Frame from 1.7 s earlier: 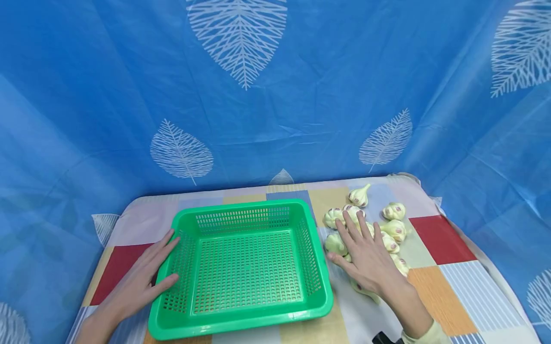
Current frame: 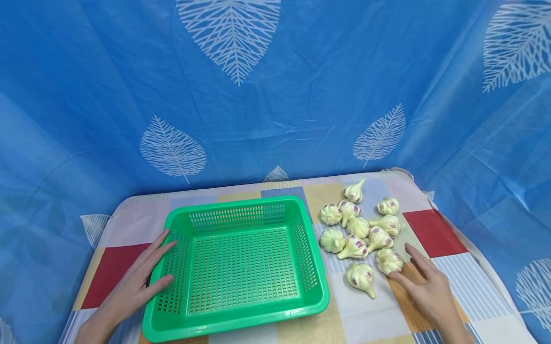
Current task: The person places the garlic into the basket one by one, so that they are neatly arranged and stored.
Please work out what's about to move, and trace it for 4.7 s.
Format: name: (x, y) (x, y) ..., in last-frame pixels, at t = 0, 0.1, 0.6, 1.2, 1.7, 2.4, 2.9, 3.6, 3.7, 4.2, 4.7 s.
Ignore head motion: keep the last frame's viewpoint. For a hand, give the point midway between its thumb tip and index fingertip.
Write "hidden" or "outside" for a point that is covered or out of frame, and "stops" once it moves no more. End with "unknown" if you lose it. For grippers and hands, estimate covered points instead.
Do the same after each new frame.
garlic bulb: (389, 261) (389, 261) (385, 258) (383, 257) (387, 255) (363, 229) (335, 211) (276, 205) (267, 208) (225, 221) (208, 236)
right hand: (401, 259) (401, 262) (388, 258) (387, 256) (390, 254) (366, 231) (337, 214) (276, 208) (267, 213) (224, 226) (207, 243)

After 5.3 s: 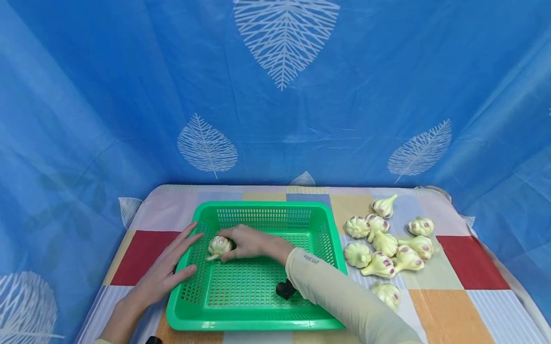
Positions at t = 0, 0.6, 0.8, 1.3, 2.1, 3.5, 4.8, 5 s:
right hand: (218, 251) (217, 251) (219, 247) (237, 235) (283, 259) (382, 273) (385, 293) (383, 292)

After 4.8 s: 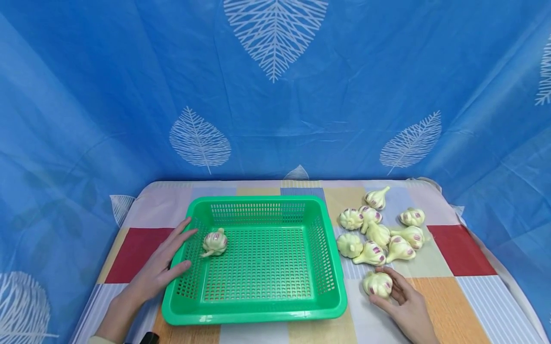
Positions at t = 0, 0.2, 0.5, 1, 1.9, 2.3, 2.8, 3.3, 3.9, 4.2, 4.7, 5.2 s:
garlic bulb: (378, 285) (378, 285) (377, 284) (386, 280) (361, 250) (336, 240) (304, 231) (273, 222) (244, 226) (241, 231) (235, 235) (234, 235)
right hand: (378, 283) (375, 282) (377, 283) (385, 279) (359, 248) (334, 241) (300, 234) (269, 224) (239, 232) (237, 239) (232, 241) (231, 242)

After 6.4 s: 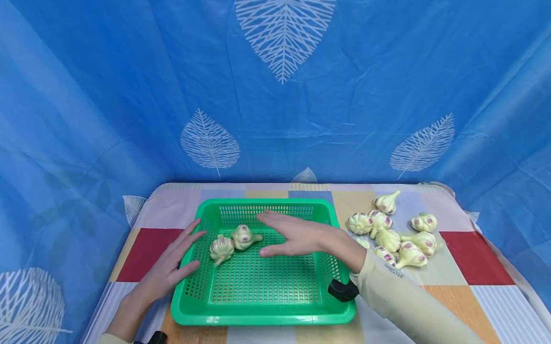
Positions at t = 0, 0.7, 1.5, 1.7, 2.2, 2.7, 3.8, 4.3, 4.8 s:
right hand: (259, 234) (298, 238) (342, 248) (354, 250) (394, 267) (432, 275) (420, 250) (417, 252) (422, 254)

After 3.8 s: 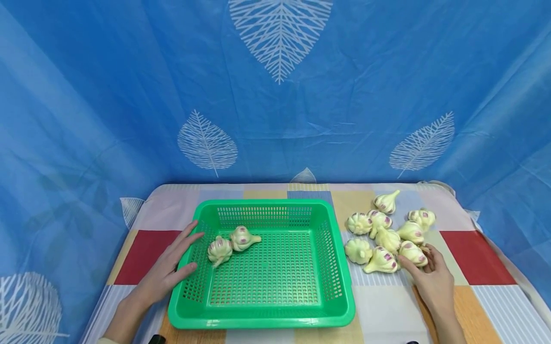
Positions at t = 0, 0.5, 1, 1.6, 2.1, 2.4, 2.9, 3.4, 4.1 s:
garlic bulb: (412, 253) (413, 254) (417, 255) (431, 247) (425, 232) (413, 226) (375, 219) (333, 216) (283, 213)
right hand: (420, 250) (417, 252) (422, 254) (438, 245) (434, 230) (419, 224) (380, 217) (336, 213) (282, 212)

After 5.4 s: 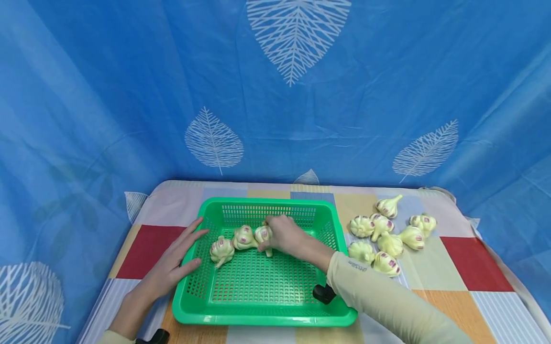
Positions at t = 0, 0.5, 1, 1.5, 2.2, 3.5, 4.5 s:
right hand: (261, 239) (261, 241) (265, 231) (276, 220) (319, 229) (402, 267) (391, 261)

